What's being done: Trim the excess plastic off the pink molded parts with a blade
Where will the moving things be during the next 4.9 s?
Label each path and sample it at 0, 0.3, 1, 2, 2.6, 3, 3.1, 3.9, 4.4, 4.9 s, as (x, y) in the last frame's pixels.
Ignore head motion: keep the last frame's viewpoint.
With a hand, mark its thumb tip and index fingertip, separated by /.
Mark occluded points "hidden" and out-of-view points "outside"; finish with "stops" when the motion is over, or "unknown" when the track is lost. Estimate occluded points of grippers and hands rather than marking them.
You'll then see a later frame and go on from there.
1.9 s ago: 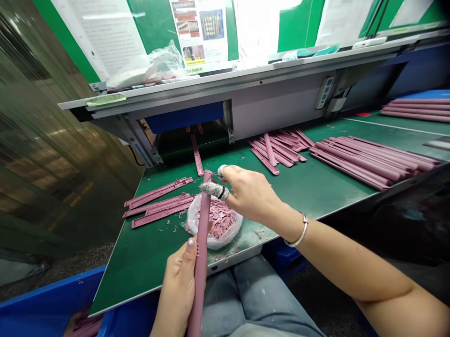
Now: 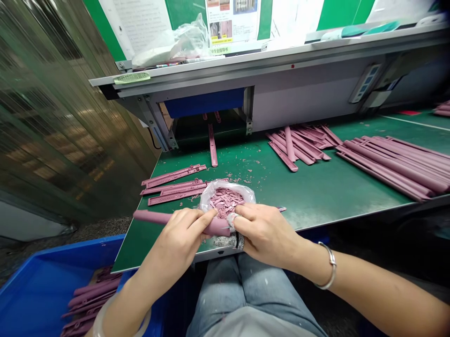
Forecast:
small trimming blade: (243, 220) (240, 217) (235, 211) (225, 250) (243, 230) (245, 228) (246, 226) (244, 221) (251, 200) (236, 226)
long pink molded part: (183, 221) (194, 256) (205, 261) (192, 203) (177, 216) (175, 220) (174, 219) (206, 260) (211, 259) (205, 268)
left hand: (207, 230)/(219, 214) (224, 239)/(228, 218) (217, 213)/(222, 235) (179, 180)/(179, 171) (208, 235)/(226, 225) (207, 232)/(224, 218) (206, 233)/(224, 219) (232, 242)/(230, 222) (231, 238)/(230, 224) (210, 226)/(228, 231)
right hand: (247, 229)/(237, 234) (251, 226)/(239, 230) (235, 220)/(234, 225) (222, 264)/(226, 271) (252, 239)/(244, 243) (252, 237)/(245, 236) (254, 236)/(244, 235) (256, 225)/(246, 230) (259, 210)/(249, 210) (250, 230)/(243, 241)

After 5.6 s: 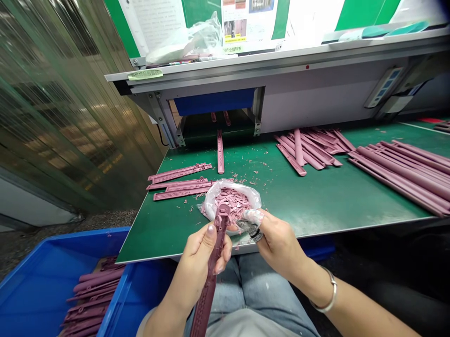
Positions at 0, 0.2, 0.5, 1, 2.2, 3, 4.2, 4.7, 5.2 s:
small trimming blade: (243, 223) (241, 223) (238, 222) (255, 226) (268, 166) (257, 173) (288, 164) (274, 151) (259, 180)
long pink molded part: (211, 270) (210, 269) (207, 267) (211, 256) (312, 158) (312, 158) hidden hidden hidden
long pink molded part: (220, 152) (220, 152) (220, 152) (220, 152) (220, 152) (220, 152) hidden (183, 176) (238, 197)
left hand: (218, 223)/(236, 231) (217, 223)/(234, 232) (216, 220)/(229, 232) (207, 208)/(222, 213) (254, 177)/(262, 178) (260, 183)/(259, 179) unknown
right hand: (263, 233)/(243, 225) (266, 237)/(237, 219) (262, 228)/(235, 221) (244, 234)/(236, 216) (255, 174)/(258, 149) (259, 175)/(256, 151) (278, 161)/(281, 157) (267, 151)/(269, 151) (234, 192)/(246, 204)

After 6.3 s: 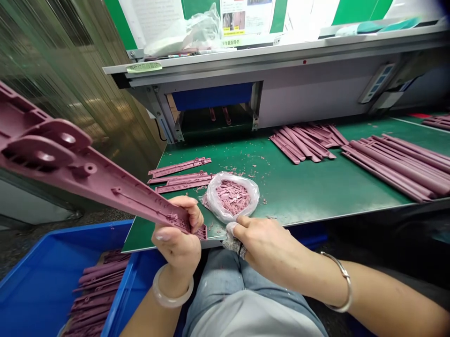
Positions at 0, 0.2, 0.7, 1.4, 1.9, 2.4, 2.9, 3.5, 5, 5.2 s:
small trimming blade: (226, 236) (227, 229) (226, 225) (251, 166) (254, 149) (251, 166) (252, 164) (252, 162) (245, 209) (247, 214)
long pink molded part: (105, 180) (118, 171) (140, 158) (223, 211) (228, 213) (226, 207) (228, 207) (226, 209) (213, 198) (200, 187)
left hand: (157, 227)/(194, 206) (164, 228)/(197, 207) (154, 193)/(192, 194) (223, 217)/(224, 203) (228, 222)/(235, 212) (213, 212)/(233, 207) (214, 214)/(233, 208) (223, 212)/(233, 209) (217, 212)/(231, 203) (215, 208)/(233, 198)
right hand: (253, 244)/(239, 244) (248, 235)/(239, 236) (254, 231)/(234, 224) (272, 180)/(253, 160) (271, 157)/(261, 146) (268, 176)/(251, 158) (269, 175)/(254, 156) (272, 180)/(255, 173) (256, 216)/(250, 223) (259, 220)/(257, 223)

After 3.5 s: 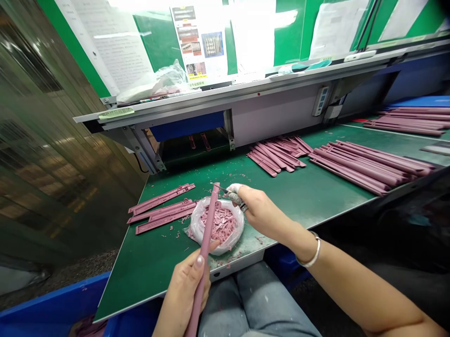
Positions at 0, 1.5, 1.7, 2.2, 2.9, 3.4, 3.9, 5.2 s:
small trimming blade: (228, 192) (226, 244) (230, 248) (236, 244) (228, 227) (202, 278) (217, 276) (213, 288)
long pink molded part: (205, 251) (190, 241) (175, 233) (177, 244) (206, 284) (197, 266) (178, 226) (169, 235)
left hand: (204, 252)/(218, 243) (200, 252)/(212, 240) (196, 248)/(213, 234) (201, 253)/(216, 229) (211, 239)/(222, 260) (190, 195)/(200, 207) (155, 197)/(171, 203) (170, 233)/(180, 240)
right hand: (249, 206)/(232, 202) (238, 250)/(232, 260) (243, 253)/(241, 257) (246, 248)/(238, 256) (225, 234)/(234, 240) (216, 289)/(211, 286) (226, 283)/(214, 286) (236, 292)/(217, 291)

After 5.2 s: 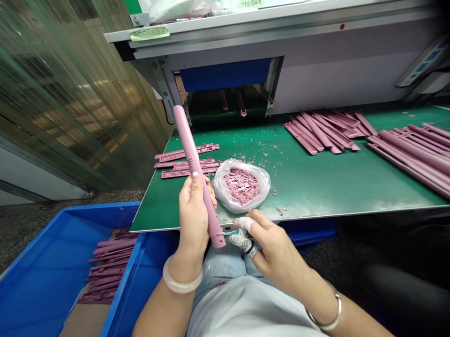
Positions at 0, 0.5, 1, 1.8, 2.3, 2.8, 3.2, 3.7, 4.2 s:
small trimming blade: (231, 232) (239, 227) (238, 239) (239, 236) (245, 217) (252, 216) (259, 204) (256, 207) (266, 183)
long pink molded part: (198, 174) (197, 183) (208, 182) (217, 190) (211, 189) (174, 195) (197, 225) (191, 221) (214, 238)
left hand: (200, 172)/(207, 183) (200, 178)/(211, 186) (213, 170)/(221, 183) (221, 176)/(229, 192) (212, 175)/(223, 190) (236, 209)/(242, 187) (241, 212)/(249, 193) (236, 212)/(242, 197) (250, 200)/(264, 205)
right hand: (253, 242)/(235, 235) (234, 233)/(237, 241) (259, 241)/(240, 240) (263, 243)/(239, 229) (261, 231)/(249, 220) (260, 223)/(269, 234) (271, 213)/(267, 223) (269, 216)/(254, 215) (266, 194)/(255, 183)

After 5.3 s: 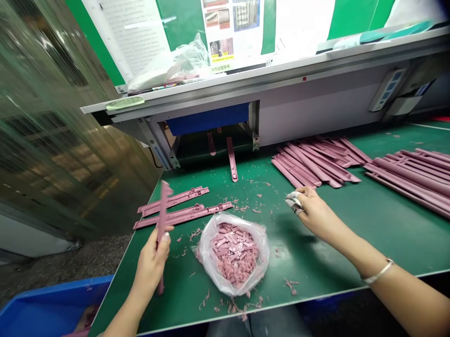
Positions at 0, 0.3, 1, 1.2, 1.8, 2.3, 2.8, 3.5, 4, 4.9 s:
small trimming blade: (294, 200) (246, 292) (230, 334) (245, 320) (270, 230) outside outside (270, 323) (263, 295) outside
long pink molded part: (162, 234) (100, 239) hidden (108, 328) outside (189, 288) (198, 313) (181, 322) outside (199, 317)
left hand: (169, 232)/(174, 229) (107, 275)/(156, 229) unknown
right hand: (295, 205)/(287, 200) (269, 306)/(253, 307) outside outside/(242, 332) (268, 242)/(277, 242) outside outside outside (275, 316)/(270, 324) outside

